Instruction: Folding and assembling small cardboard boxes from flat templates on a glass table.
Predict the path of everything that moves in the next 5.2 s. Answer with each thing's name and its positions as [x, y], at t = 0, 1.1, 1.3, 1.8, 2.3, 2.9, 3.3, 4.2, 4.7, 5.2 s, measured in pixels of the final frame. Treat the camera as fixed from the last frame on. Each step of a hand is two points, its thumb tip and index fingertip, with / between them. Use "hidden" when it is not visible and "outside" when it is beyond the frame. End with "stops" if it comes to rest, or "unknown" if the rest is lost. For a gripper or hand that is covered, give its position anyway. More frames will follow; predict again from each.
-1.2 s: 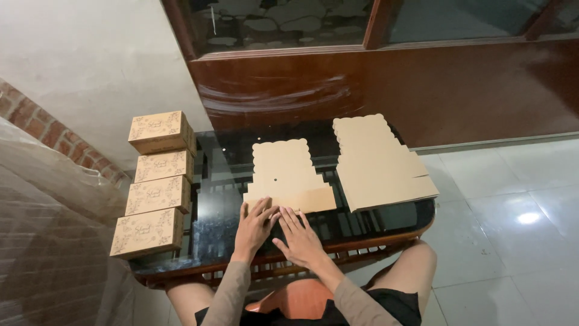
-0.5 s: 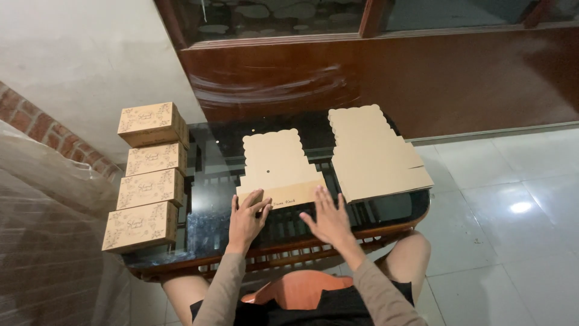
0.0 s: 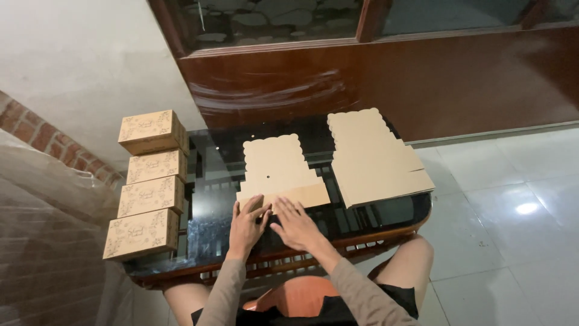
scalloped brown cardboard box template: [279, 176] [280, 177] [279, 177] [280, 176] [278, 177] [278, 176] [278, 177] [279, 190] stops
left hand: [269, 212]/[270, 206] [286, 208]/[282, 203] [326, 223]/[316, 204] [311, 227]/[296, 207] [276, 228]/[262, 212] [275, 229]/[261, 212] [305, 208]/[299, 191] [267, 237]/[254, 213] [255, 225]/[252, 218] [242, 217]/[244, 217]
right hand: [268, 224]/[274, 204] [316, 203]/[314, 193] [315, 203]/[314, 193] [316, 202]/[316, 192] [317, 211]/[311, 191] [307, 202]/[312, 183] [312, 202]/[315, 185] [303, 229]/[312, 203] [323, 212]/[315, 203] [328, 195]/[327, 196]

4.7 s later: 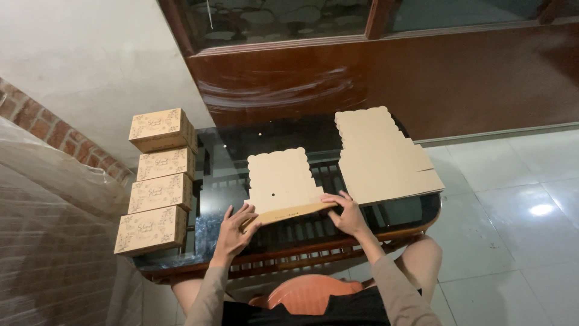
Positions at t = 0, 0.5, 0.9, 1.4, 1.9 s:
left hand: [261, 223]/[258, 216] [248, 215]/[251, 215] [263, 212]/[254, 222] [264, 212]/[257, 191] [264, 211]/[267, 202]
right hand: [329, 211]/[321, 202] [335, 194]/[333, 195] [329, 193]/[332, 197] [330, 197]/[328, 196] [273, 216]/[275, 199]

